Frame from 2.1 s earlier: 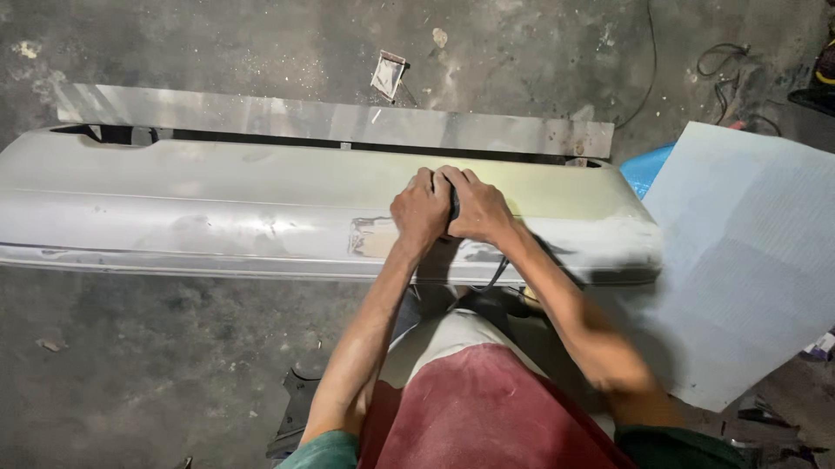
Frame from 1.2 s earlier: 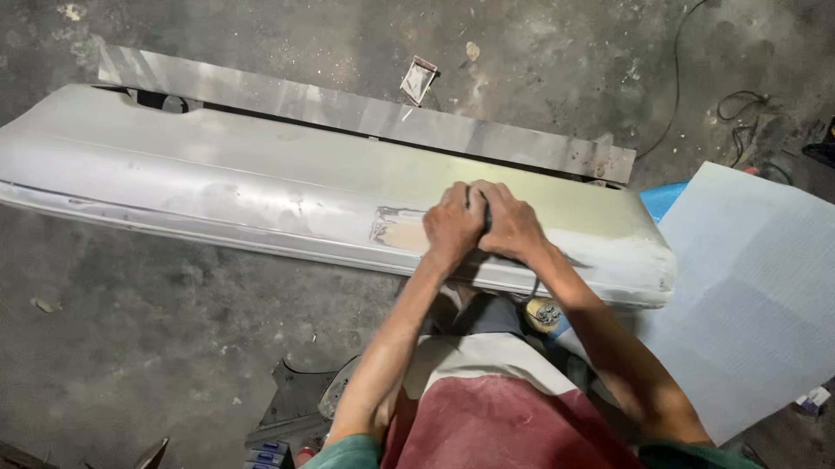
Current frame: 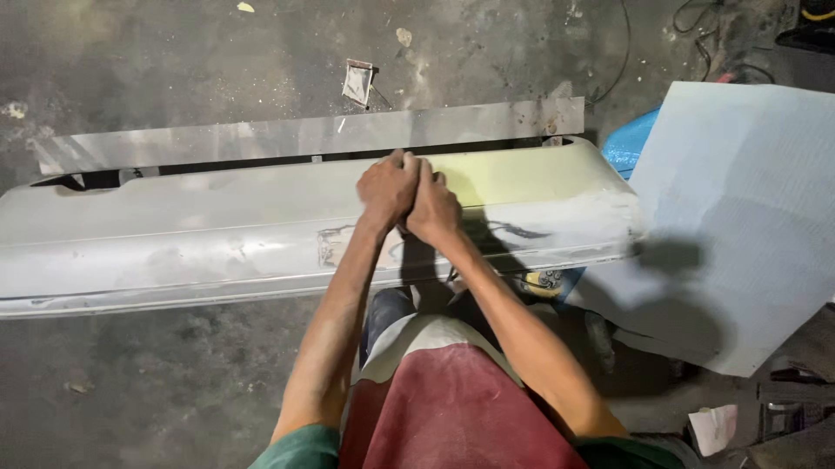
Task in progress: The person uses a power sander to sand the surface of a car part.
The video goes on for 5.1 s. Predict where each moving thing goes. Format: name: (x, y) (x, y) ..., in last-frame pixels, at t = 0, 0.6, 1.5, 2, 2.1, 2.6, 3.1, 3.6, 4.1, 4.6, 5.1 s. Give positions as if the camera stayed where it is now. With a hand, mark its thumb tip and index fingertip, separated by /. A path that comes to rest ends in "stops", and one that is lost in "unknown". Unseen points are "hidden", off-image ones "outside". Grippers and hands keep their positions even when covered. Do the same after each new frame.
black and red power sander: (410, 199) (525, 196) (456, 200) (332, 211) (309, 215) (284, 221) (407, 201) (517, 197) (570, 195) (470, 194) (497, 191)
left hand: (412, 155)/(409, 170) (536, 152)/(522, 161) (449, 161)/(449, 171) (311, 171)/(320, 180) (288, 173)/(298, 181) (270, 179)/(280, 190) (403, 159)/(404, 169) (520, 155)/(512, 162) (576, 154)/(565, 169) (467, 152)/(463, 162) (499, 147)/(494, 163)
right hand: (414, 214)/(420, 162) (526, 206)/(540, 161) (455, 220)/(455, 169) (333, 236)/(327, 180) (311, 239)/(304, 183) (297, 238)/(283, 187) (406, 226)/(408, 171) (511, 214)/(521, 166) (566, 211)/(573, 165) (473, 213)/(469, 164) (496, 213)/(499, 162)

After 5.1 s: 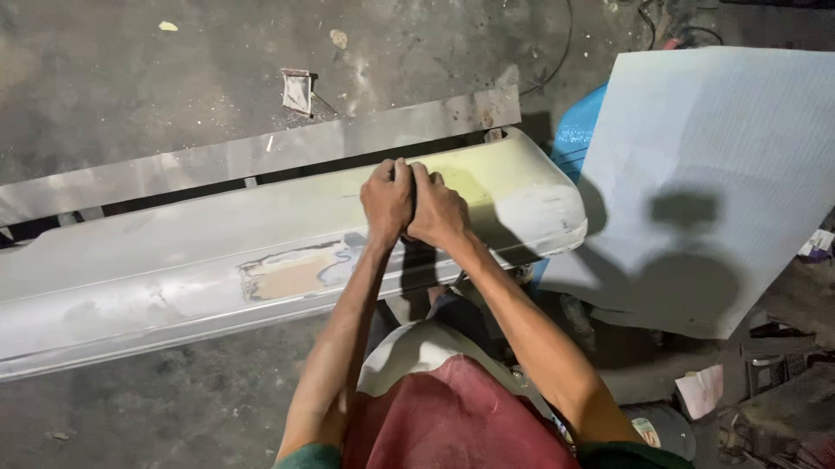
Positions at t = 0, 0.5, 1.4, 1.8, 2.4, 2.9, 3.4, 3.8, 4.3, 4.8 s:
black and red power sander: (411, 203) (525, 191) (391, 227) (406, 214) (458, 200) (355, 217) (238, 251) (226, 276) (345, 241) (418, 232)
left hand: (403, 159)/(407, 174) (524, 148)/(518, 162) (380, 188)/(383, 195) (395, 172)/(397, 185) (447, 161)/(448, 175) (334, 179)/(346, 191) (211, 215)/(224, 223) (188, 247)/(207, 249) (320, 210)/(327, 214) (406, 210)/(400, 210)
right hand: (414, 226)/(410, 173) (518, 205)/(524, 160) (394, 244)/(383, 189) (415, 233)/(404, 177) (464, 223)/(455, 172) (364, 242)/(348, 189) (246, 272)/(229, 222) (241, 289)/(203, 245) (347, 266)/(330, 209) (438, 242)/(414, 208)

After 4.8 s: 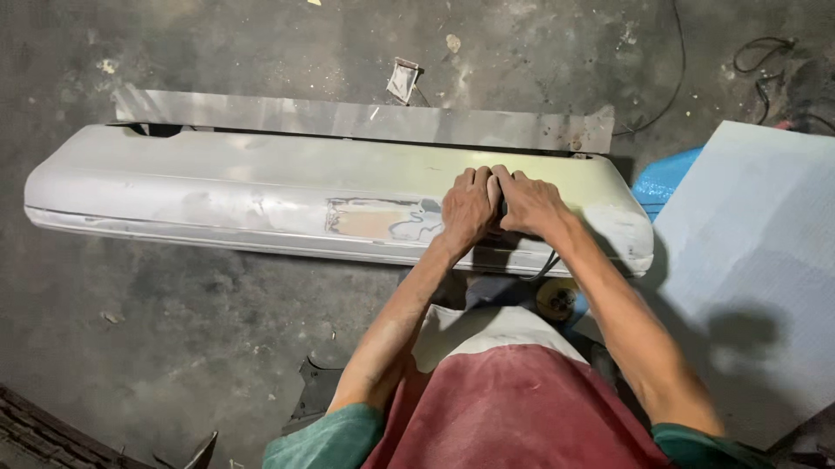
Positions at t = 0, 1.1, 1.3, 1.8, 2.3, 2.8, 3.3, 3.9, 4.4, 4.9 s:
black and red power sander: (498, 205) (322, 181) (315, 176) (379, 178) (335, 176) (315, 174) (390, 175) (421, 179) (332, 185) (280, 191)
left hand: (496, 180)/(488, 181) (309, 140)/(327, 144) (303, 138)/(318, 154) (367, 137)/(383, 148) (321, 137)/(337, 143) (293, 137)/(312, 137) (374, 140)/(389, 141) (407, 143)/(421, 143) (313, 149)/(330, 145) (253, 157)/(272, 149)
right hand: (514, 219)/(501, 183) (320, 203)/(323, 153) (310, 200)/(314, 150) (364, 204)/(377, 156) (325, 204)/(329, 148) (316, 201)/(312, 150) (382, 203)/(385, 153) (417, 204)/(419, 159) (340, 205)/(328, 158) (301, 204)/(269, 155)

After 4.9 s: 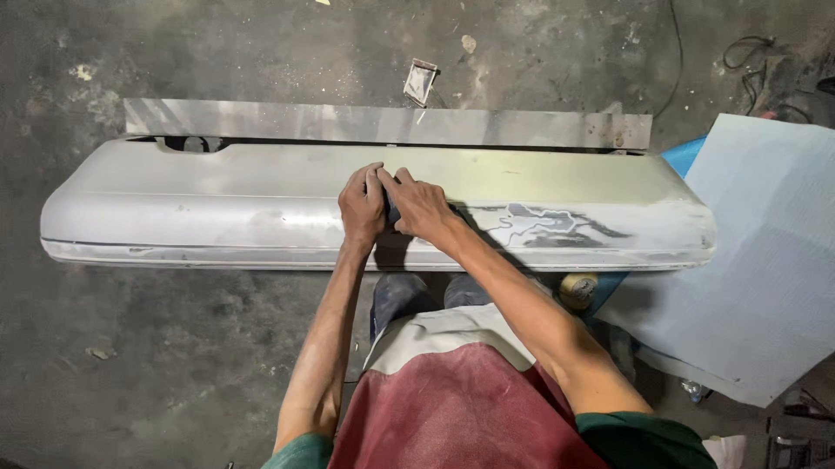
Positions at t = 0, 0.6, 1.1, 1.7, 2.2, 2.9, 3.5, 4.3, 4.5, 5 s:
black and red power sander: (390, 206) (464, 210) (441, 220) (459, 188) (490, 185) (447, 186) (555, 191) (634, 199) (592, 201) (572, 218)
left hand: (367, 171)/(382, 161) (452, 176)/(460, 167) (422, 189)/(430, 178) (450, 147)/(459, 147) (482, 150)/(484, 154) (439, 148)/(442, 145) (560, 153)/(554, 153) (652, 166)/(634, 162) (616, 166)/(599, 160) (584, 186)/(561, 187)
right hand: (407, 217)/(377, 168) (474, 228)/(460, 178) (455, 234)/(434, 193) (457, 208)/(454, 153) (480, 205)/(479, 159) (444, 207)/(442, 154) (552, 210)/(556, 159) (633, 218)/(635, 167) (596, 219)/(591, 167) (579, 237)/(583, 183)

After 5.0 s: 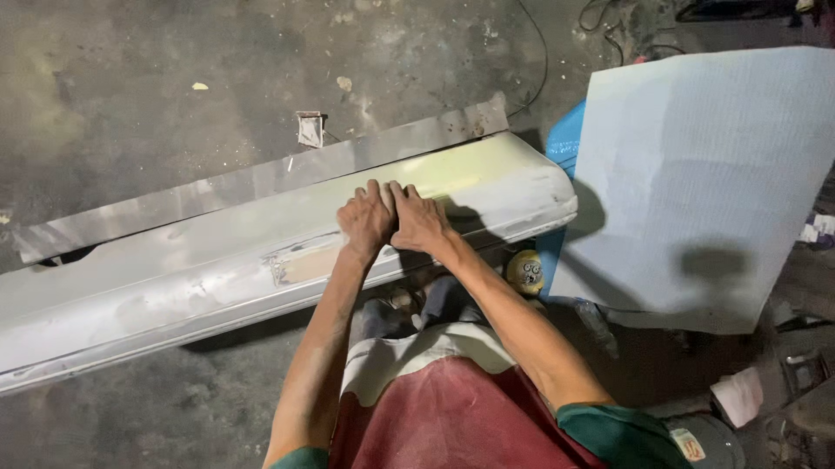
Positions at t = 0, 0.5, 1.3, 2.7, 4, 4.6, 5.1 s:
black and red power sander: (393, 219) (487, 201) (497, 205) (466, 222) (402, 233) (401, 236) (323, 264)
left hand: (388, 187)/(377, 194) (489, 172)/(477, 177) (527, 208)/(485, 182) (453, 204)/(451, 208) (385, 222)/(386, 220) (387, 226)/(388, 226) (298, 256)/(300, 249)
right hand: (403, 234)/(391, 184) (488, 213)/(485, 177) (520, 208)/(480, 185) (472, 227)/(442, 200) (407, 238)/(375, 215) (416, 245)/(378, 218) (344, 265)/(296, 243)

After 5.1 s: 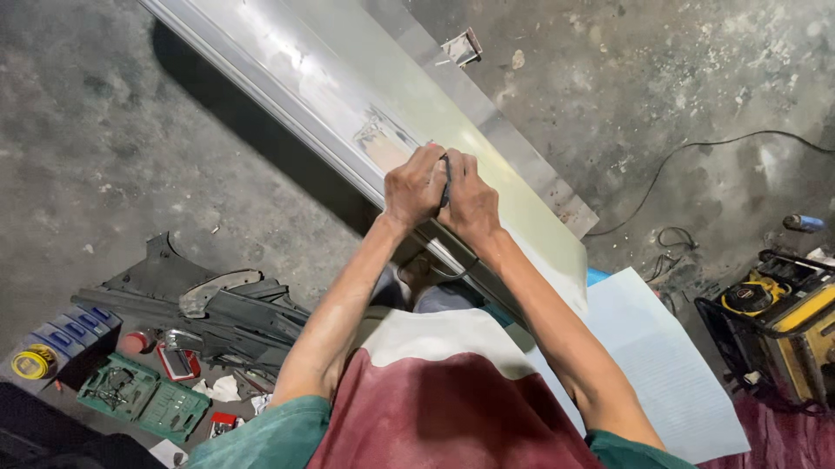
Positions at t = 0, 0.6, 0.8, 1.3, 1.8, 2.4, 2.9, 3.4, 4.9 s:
black and red power sander: (442, 186) (414, 160) (438, 183) (487, 219) (431, 174) (380, 118) (460, 174) (471, 192) (461, 189)
left hand: (445, 162)/(449, 157) (417, 132)/(421, 125) (441, 156)/(445, 153) (492, 203)/(487, 202) (434, 164)/(422, 147) (385, 83)/(386, 86) (469, 144)/(460, 149) (477, 169)/(473, 168) (468, 162)/(468, 157)
right hand: (444, 203)/(445, 146) (414, 174)/(421, 118) (435, 195)/(444, 142) (493, 237)/(490, 187) (450, 190)/(430, 145) (380, 141)/(385, 83) (461, 185)/(468, 134) (470, 204)/(476, 157) (458, 196)/(469, 149)

